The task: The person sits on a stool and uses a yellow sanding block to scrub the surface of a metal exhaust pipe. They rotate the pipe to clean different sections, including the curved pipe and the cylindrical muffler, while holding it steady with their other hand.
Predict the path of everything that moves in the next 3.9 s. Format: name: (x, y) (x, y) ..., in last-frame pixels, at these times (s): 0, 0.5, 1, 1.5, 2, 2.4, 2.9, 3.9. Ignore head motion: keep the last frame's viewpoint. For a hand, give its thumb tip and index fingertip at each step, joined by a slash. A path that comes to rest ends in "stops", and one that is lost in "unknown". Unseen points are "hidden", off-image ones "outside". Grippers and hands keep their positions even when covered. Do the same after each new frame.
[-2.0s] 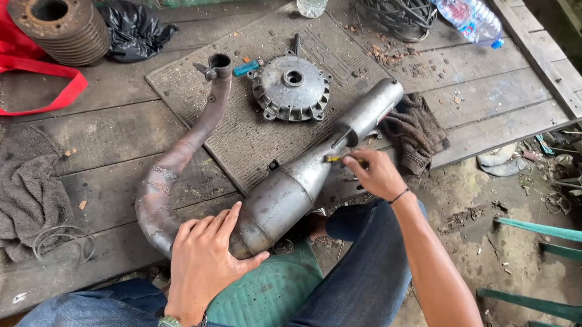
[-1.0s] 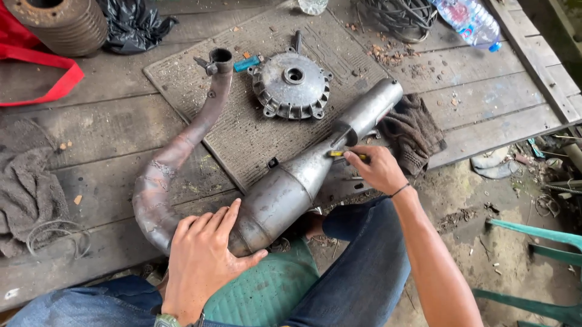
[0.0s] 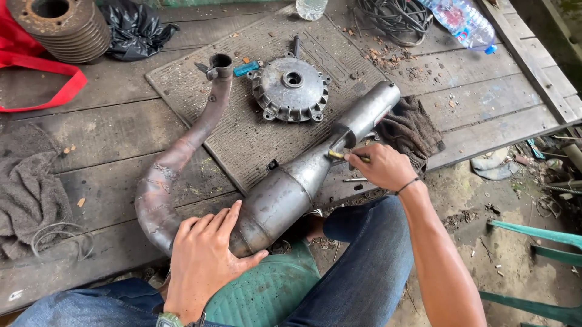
right hand: (347, 156)/(349, 158) (345, 156)/(349, 158) (341, 157)/(343, 164) (338, 158)/(339, 159) (337, 162)/(337, 165) (341, 161)/(346, 158) (340, 159)/(354, 176) (344, 163)/(344, 173)

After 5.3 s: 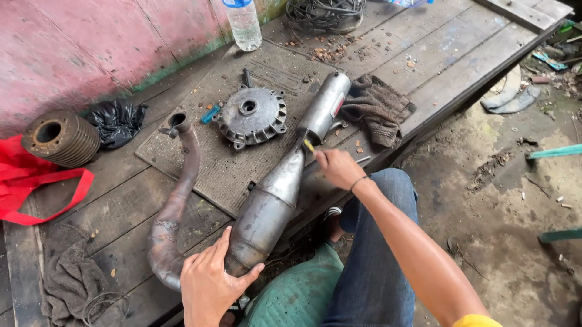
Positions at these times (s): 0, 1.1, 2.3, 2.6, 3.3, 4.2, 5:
right hand: (317, 152)/(325, 168) (308, 155)/(320, 173) (312, 151)/(313, 172) (318, 150)/(317, 170) (316, 152)/(320, 170) (309, 157)/(305, 180) (312, 151)/(314, 174)

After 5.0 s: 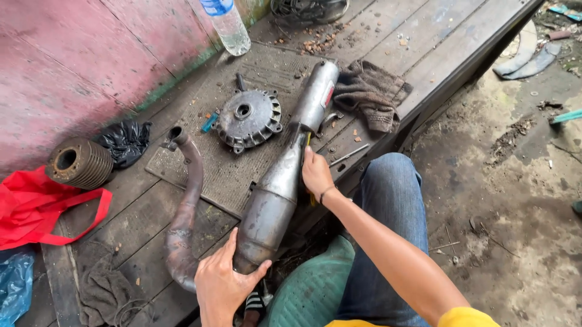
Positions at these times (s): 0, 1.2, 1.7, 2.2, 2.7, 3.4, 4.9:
metal exhaust pipe with muffler: (268, 215) (260, 222) (249, 222) (243, 223) (233, 218) (250, 220) (266, 217)
small yellow scrubbing brush: (308, 144) (284, 195) (262, 238) (250, 246) (323, 185) (343, 171) (285, 222)
left hand: (269, 262)/(234, 230) (181, 270)/(158, 258) (193, 274)/(163, 262) (195, 273)/(169, 259) (221, 267)/(211, 251) (312, 249)/(295, 263) (279, 262)/(237, 226)
right hand: (308, 146)/(312, 168) (303, 214)/(283, 192) (287, 252)/(267, 232) (270, 257)/(253, 240) (326, 197)/(320, 168) (350, 184)/(339, 154) (295, 233)/(279, 220)

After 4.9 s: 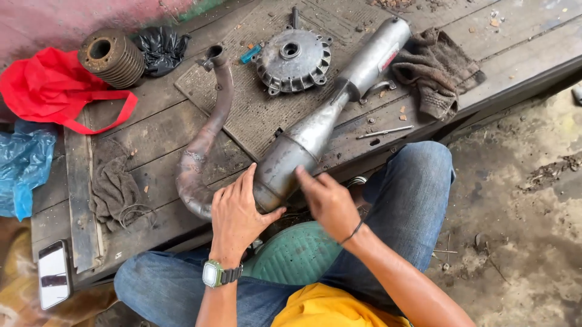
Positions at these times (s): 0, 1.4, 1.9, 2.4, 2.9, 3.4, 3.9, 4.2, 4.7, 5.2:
metal exhaust pipe with muffler: (285, 164) (265, 174) (259, 177) (243, 183) (244, 182) (252, 176) (250, 177) (245, 178) (241, 178) (236, 178)
small yellow scrubbing brush: (301, 175) (316, 134) (284, 164) (298, 148) (319, 143) (304, 158) (282, 172) (263, 175) (247, 157) (258, 171)
left hand: (283, 211)/(253, 164) (259, 219)/(231, 178) (251, 222)/(226, 181) (232, 225)/(210, 184) (232, 223)/(207, 182) (266, 202)/(231, 157) (265, 203)/(233, 158) (265, 205)/(232, 159) (262, 205)/(230, 160) (262, 200)/(226, 159)
right hand: (307, 189)/(296, 172) (324, 150)/(316, 129) (298, 182)/(282, 159) (310, 167)/(298, 141) (316, 149)/(320, 123) (303, 165)/(307, 169) (284, 181)/(289, 182) (271, 188)/(274, 184) (256, 165)/(261, 166) (262, 182)/(267, 182)

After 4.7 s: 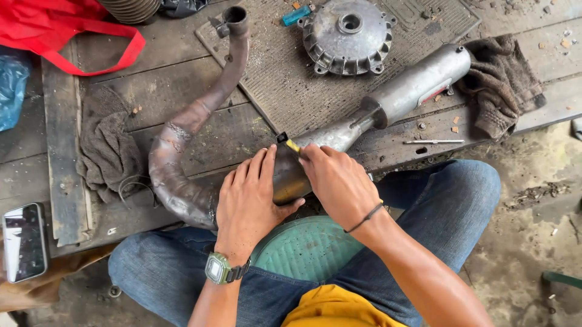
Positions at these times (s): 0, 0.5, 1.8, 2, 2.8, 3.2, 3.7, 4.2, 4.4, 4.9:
small yellow scrubbing brush: (296, 149) (308, 168) (287, 137) (292, 151) (276, 136) (287, 136) (278, 143) (298, 161) (289, 148) (304, 155)
right hand: (307, 162)/(309, 162) (313, 184)/(316, 183) (295, 147)/(302, 149) (297, 161)/(306, 164) (284, 133)/(294, 139) (300, 134)/(307, 135) (288, 149)/(300, 152) (310, 168)/(314, 174) (300, 156)/(303, 159) (315, 162)/(319, 167)

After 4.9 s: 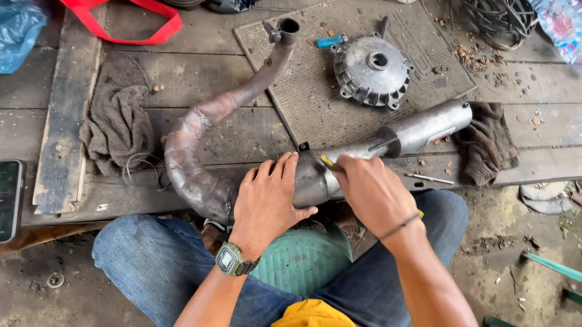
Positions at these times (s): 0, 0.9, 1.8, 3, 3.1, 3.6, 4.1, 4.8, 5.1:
small yellow scrubbing brush: (332, 164) (326, 168) (329, 172) (335, 194) (333, 179) (334, 209) (334, 210) (334, 204) (330, 206)
right hand: (343, 172)/(342, 178) (334, 179)/(334, 187) (330, 183)/(330, 181) (343, 223)/(342, 198) (340, 208)/(339, 184) (335, 225)/(337, 205) (335, 215)/(329, 237) (337, 209)/(334, 230) (333, 211)/(333, 232)

